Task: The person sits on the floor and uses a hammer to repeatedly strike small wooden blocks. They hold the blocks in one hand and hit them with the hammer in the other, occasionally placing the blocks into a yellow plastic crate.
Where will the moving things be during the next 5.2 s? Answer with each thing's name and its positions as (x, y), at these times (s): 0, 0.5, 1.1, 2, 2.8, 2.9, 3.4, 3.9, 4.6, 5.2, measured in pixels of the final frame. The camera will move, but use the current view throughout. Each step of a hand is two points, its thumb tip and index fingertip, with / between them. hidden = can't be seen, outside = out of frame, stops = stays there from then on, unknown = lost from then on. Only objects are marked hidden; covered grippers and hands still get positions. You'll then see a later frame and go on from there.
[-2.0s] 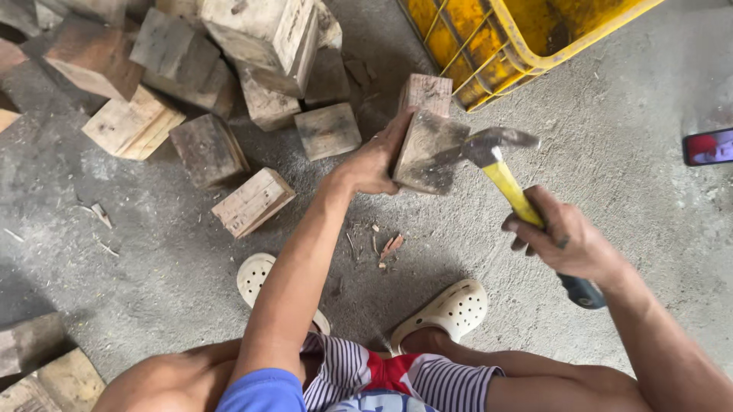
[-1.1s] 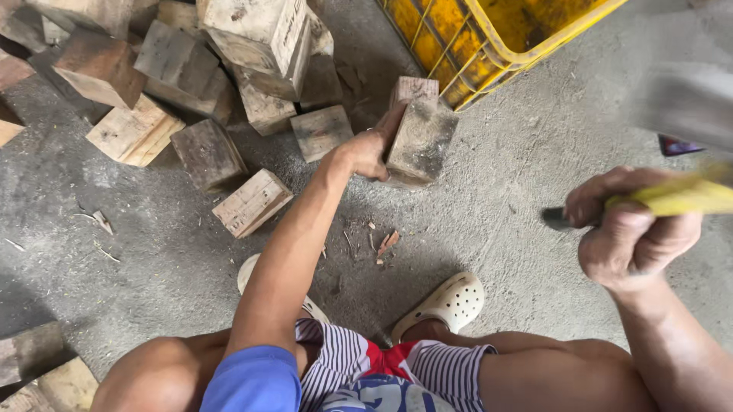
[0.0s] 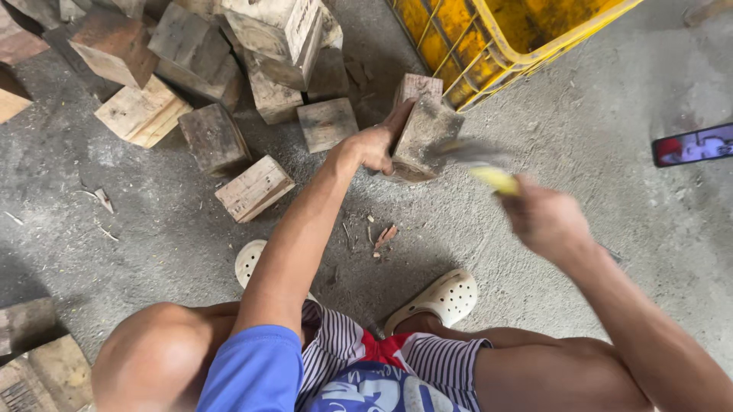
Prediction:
yellow-handled claw hammer: (495, 179) (499, 168) (503, 169) (507, 150) (476, 224) (480, 225) (481, 241) (478, 205) (446, 178) (416, 195)
pale weathered wooden block: (426, 137) (424, 141) (423, 145) (413, 145) (181, 102) stops
dark grey wooden block: hidden hidden hidden hidden (413, 159) (413, 159) (417, 151) (391, 160) (392, 160) (383, 155)
left hand: (397, 180)/(405, 100) (389, 177)/(406, 98) (392, 183)/(406, 100) (403, 196)/(391, 114) (318, 134)/(299, 78) (368, 163)/(360, 117) (427, 184)/(403, 125) (374, 200)/(373, 125) (387, 197)/(365, 140) unknown
right hand: (510, 197)/(515, 196) (519, 185)/(529, 183) (505, 191)/(521, 195) (507, 174)/(516, 174) (499, 253)/(491, 236) (501, 251)/(492, 233) (498, 256)/(484, 241) (504, 226)/(493, 203) (457, 204)/(460, 207) (427, 217)/(430, 205)

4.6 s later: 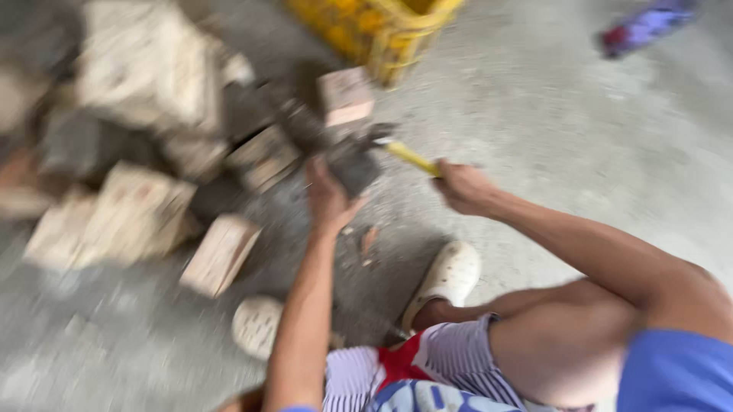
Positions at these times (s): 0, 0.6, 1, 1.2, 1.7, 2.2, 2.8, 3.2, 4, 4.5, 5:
yellow-handled claw hammer: (415, 159) (397, 181) (428, 163) (395, 163) (404, 153) (432, 136) (421, 151) (433, 116) (477, 218) (511, 245) (467, 181)
dark grey wooden block: (353, 167) (343, 163) (337, 160) (335, 159) (317, 154) (322, 149) (325, 148) (325, 145) (368, 188) (403, 225) (349, 155)
right hand: (435, 181)/(441, 181) (418, 198)/(415, 185) (438, 188)/(433, 180) (422, 188)/(414, 176) (393, 163)/(400, 171) (402, 151)/(402, 150) (414, 167)/(420, 167) (404, 147)/(406, 145) (505, 227)/(496, 216) (541, 248)/(531, 242) (494, 196)/(493, 185)

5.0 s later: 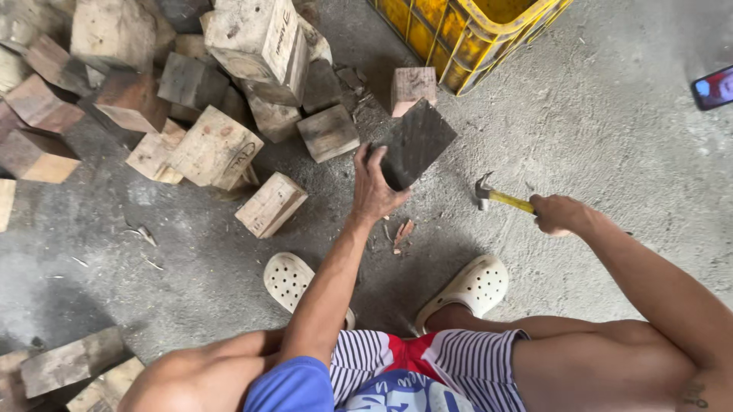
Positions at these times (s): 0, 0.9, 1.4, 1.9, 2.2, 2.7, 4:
yellow-handled claw hammer: (512, 201) (550, 28) (492, 64) (425, 145) (543, 92) (439, 115) (444, 151)
dark grey wooden block: (416, 143) (397, 134) (392, 133) (389, 131) (394, 136) (398, 132) (398, 129)
left hand: (412, 190)/(379, 143) (419, 165)/(369, 146) (402, 178)/(352, 142) (400, 169)/(352, 140) (402, 173)/(353, 143) (404, 174)/(360, 138) (403, 172)/(358, 135)
right hand: (536, 220)/(536, 211) (471, 117)/(485, 95) (463, 93)/(466, 77) (423, 185)/(427, 175) (492, 82)/(499, 76) (415, 163)/(416, 156) (417, 174)/(419, 172)

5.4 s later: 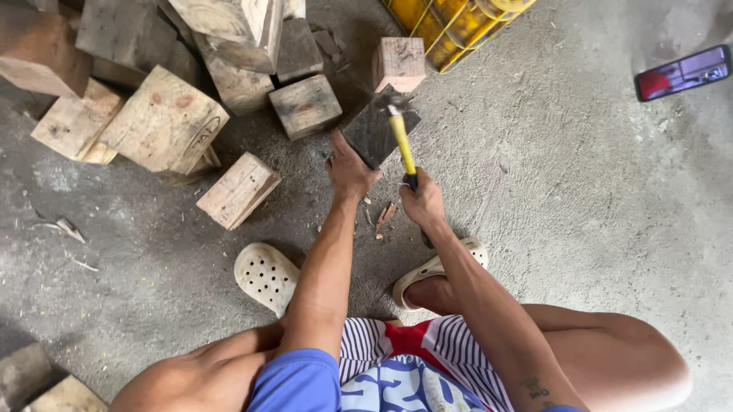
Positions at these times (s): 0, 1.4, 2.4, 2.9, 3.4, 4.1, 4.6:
left hand: (380, 167)/(334, 124) (385, 169)/(336, 125) (382, 166)/(335, 126) (383, 170)/(336, 129) (385, 175)/(329, 136) (373, 180)/(322, 137) (371, 182)/(325, 138)

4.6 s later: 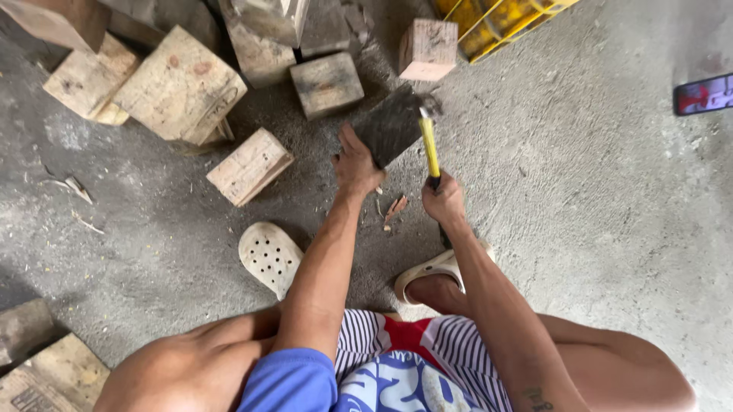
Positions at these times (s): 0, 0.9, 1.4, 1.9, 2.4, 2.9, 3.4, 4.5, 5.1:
yellow-handled claw hammer: (429, 147) (434, 159) (451, 136) (441, 130) (425, 118) (445, 150) (440, 148) (438, 152) (449, 160)
right hand: (429, 184)/(431, 179) (434, 192)/(436, 187) (434, 173)/(438, 168) (431, 176)/(432, 171) (427, 168)/(430, 159) (441, 196)/(445, 190) (438, 188)/(441, 185) (434, 197)/(437, 191) (434, 200)/(437, 197)

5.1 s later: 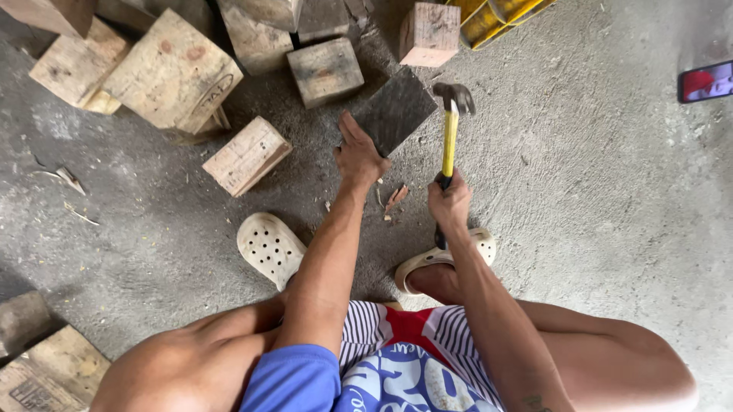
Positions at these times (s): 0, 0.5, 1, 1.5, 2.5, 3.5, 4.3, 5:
yellow-handled claw hammer: (449, 143) (437, 161) (421, 175) (420, 165) (405, 154) (436, 160) (406, 175) (410, 171)
dark grey wooden block: (395, 111) (394, 107) (393, 108) (389, 108) (387, 107) (386, 105) (339, 126) outside
left hand: (385, 160)/(338, 111) (387, 159)/(339, 109) (388, 152)/(340, 107) (386, 157)/(339, 110) (384, 154)/(337, 105) (379, 151)/(334, 102) (350, 149)/(293, 48) (107, 21)/outside
right hand: (433, 185)/(436, 182) (427, 203)/(429, 198) (423, 212)/(426, 205) (425, 208)/(427, 200) (413, 192)/(413, 187) (428, 198)/(435, 194) (397, 213)/(412, 203) (399, 211)/(410, 202)

